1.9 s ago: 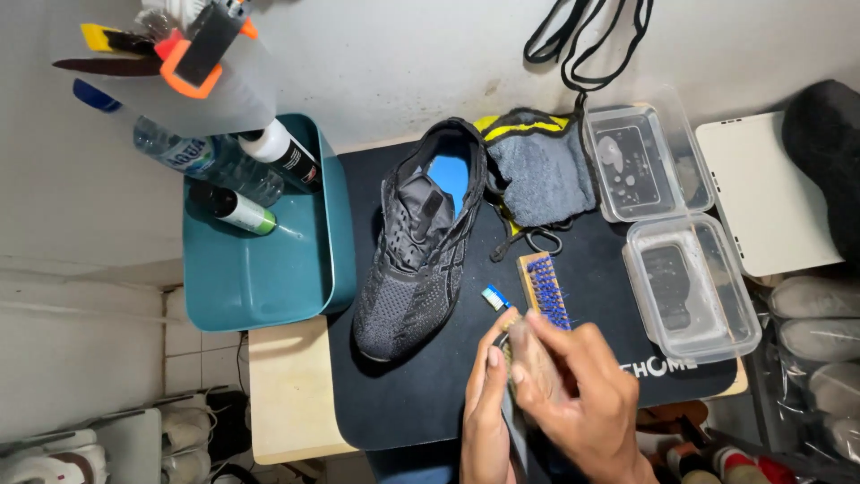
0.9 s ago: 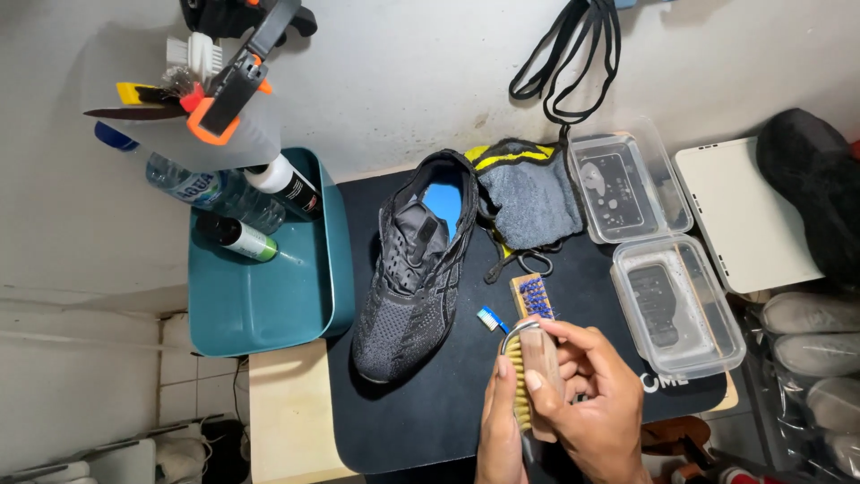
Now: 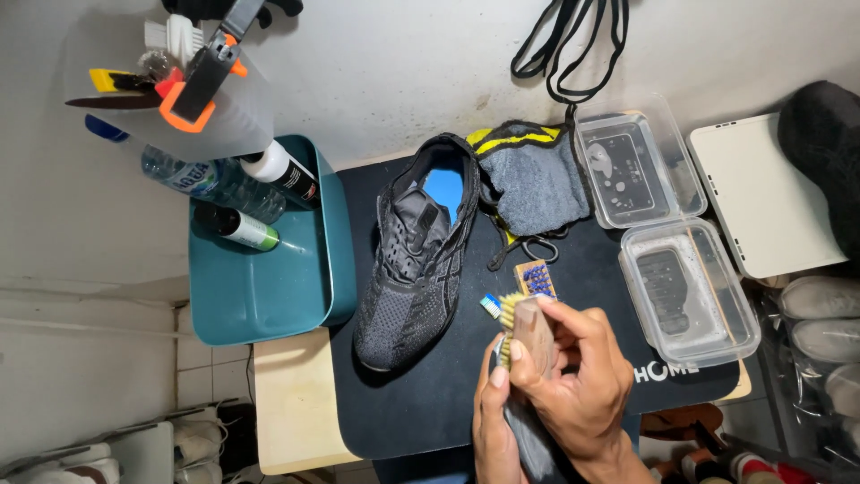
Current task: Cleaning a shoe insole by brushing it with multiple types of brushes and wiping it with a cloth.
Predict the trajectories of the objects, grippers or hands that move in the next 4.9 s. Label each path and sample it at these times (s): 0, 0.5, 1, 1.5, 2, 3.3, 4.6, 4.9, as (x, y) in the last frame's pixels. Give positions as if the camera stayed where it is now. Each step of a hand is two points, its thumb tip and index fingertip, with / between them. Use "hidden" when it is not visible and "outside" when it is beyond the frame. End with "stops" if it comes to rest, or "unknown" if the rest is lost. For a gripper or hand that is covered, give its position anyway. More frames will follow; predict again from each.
grey shoe insole: (524, 428) (499, 403) (479, 402) (482, 410) (509, 448) (517, 370) (530, 425) (494, 389)
wooden brush with yellow bristles: (529, 343) (514, 409) (510, 433) (519, 410) (520, 394) (533, 424) (533, 357) (516, 407)
left hand: (500, 372)/(507, 329) (477, 339)/(517, 314) (447, 343)/(472, 320) (457, 344)/(505, 336) (490, 377)/(518, 354) (490, 313)/(538, 295) (500, 361)/(507, 320) (461, 341)/(474, 294)
right hand: (519, 340)/(547, 303) (505, 409)/(512, 364) (506, 436)/(509, 387) (521, 418)/(515, 376) (515, 387)/(526, 346) (538, 404)/(539, 365) (531, 345)/(538, 305) (517, 401)/(513, 359)

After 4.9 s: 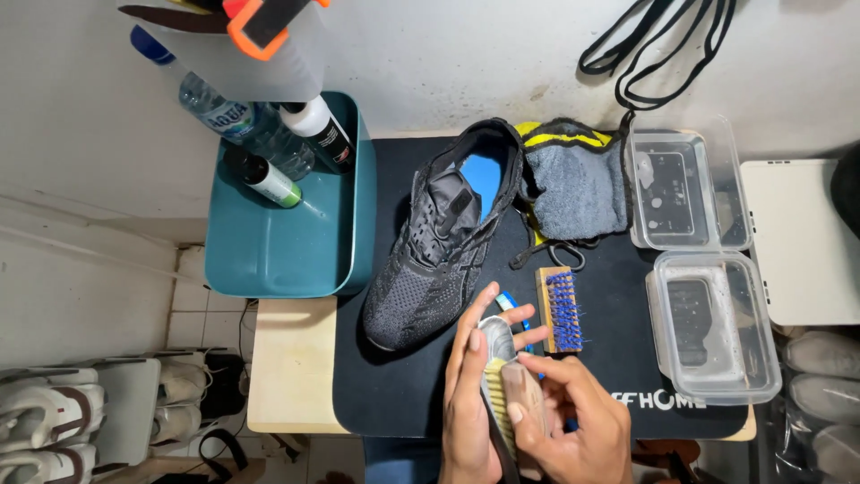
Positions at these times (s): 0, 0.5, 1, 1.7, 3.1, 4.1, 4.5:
grey shoe insole: (499, 387) (483, 372) (480, 365) (483, 380) (495, 396) (486, 369) (517, 411)
wooden brush with yellow bristles: (517, 409) (493, 414) (497, 417) (503, 404) (532, 371) (505, 391) (531, 360)
left hand: (474, 333)/(493, 287) (442, 322)/(484, 275) (435, 329)/(487, 299) (449, 330)/(491, 310) (479, 336)/(509, 323) (456, 313)/(489, 285) (483, 342)/(511, 312)
right hand: (519, 403)/(522, 360) (494, 412)/(495, 363) (501, 409)/(499, 364) (499, 397)/(498, 351) (529, 363)/(540, 328) (506, 389)/(509, 347) (526, 355)/(539, 318)

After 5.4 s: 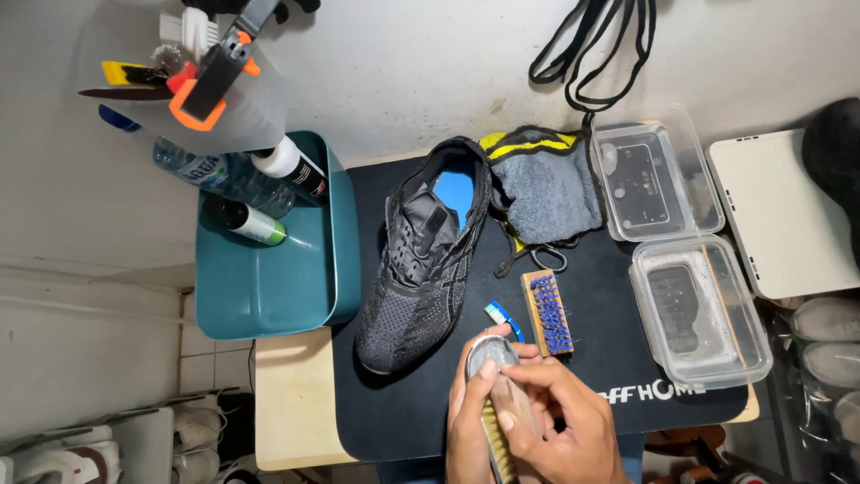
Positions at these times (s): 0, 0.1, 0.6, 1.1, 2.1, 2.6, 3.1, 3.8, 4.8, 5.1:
grey shoe insole: (493, 401) (494, 418) (481, 395) (476, 400) (503, 422) (523, 431) (506, 418) (498, 418) (496, 375) (497, 404)
wooden brush with yellow bristles: (509, 422) (511, 408) (510, 423) (504, 394) (510, 389) (528, 368) (523, 392) (527, 386) (518, 418) (526, 400)
left hand: (492, 363)/(504, 331) (480, 377)/(506, 343) (454, 349)/(486, 315) (449, 360)/(476, 316) (479, 369)/(501, 327) (498, 378)/(503, 338) (482, 362)/(502, 331) (482, 356)/(512, 328) (487, 363)/(497, 296) (493, 382)/(512, 317)
right hand: (510, 413)/(508, 373) (511, 396)/(509, 360) (509, 424)/(501, 387) (500, 389)/(504, 358) (508, 376)/(516, 339) (526, 356)/(539, 323) (523, 383)/(528, 349) (523, 373)/(535, 340) (521, 402)/(527, 371) (525, 380)/(534, 353)

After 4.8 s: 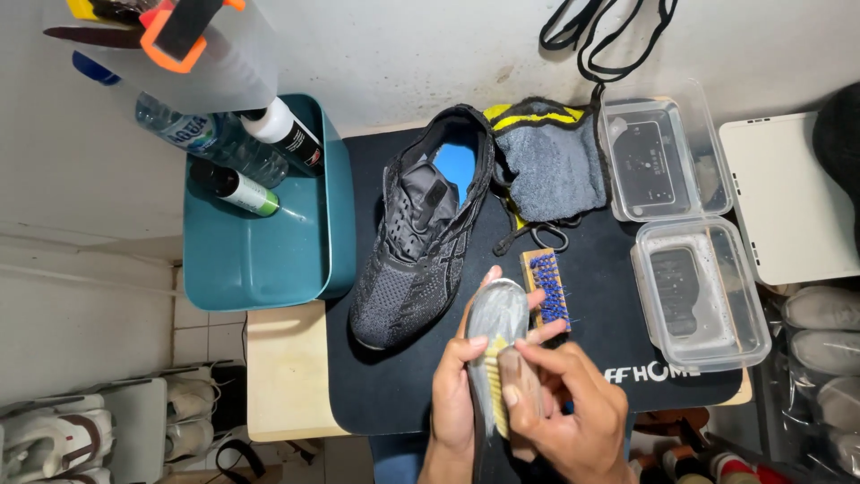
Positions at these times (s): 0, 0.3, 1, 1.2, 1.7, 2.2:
grey shoe insole: (492, 352) (492, 381) (490, 346) (484, 351) (470, 356) (471, 362)
wooden brush with yellow bristles: (513, 395) (522, 378) (502, 390) (493, 421) (485, 427) (496, 420)
left hand: (483, 340)/(496, 273) (489, 358)/(510, 294) (485, 334)/(499, 275) (468, 329)/(481, 268) (441, 322)/(458, 266) (449, 330)/(459, 275)
right hand: (516, 380)/(525, 348) (522, 357)/(533, 330) (503, 369)/(512, 337) (495, 407)/(501, 365) (486, 412)/(488, 374) (493, 413)/(494, 375)

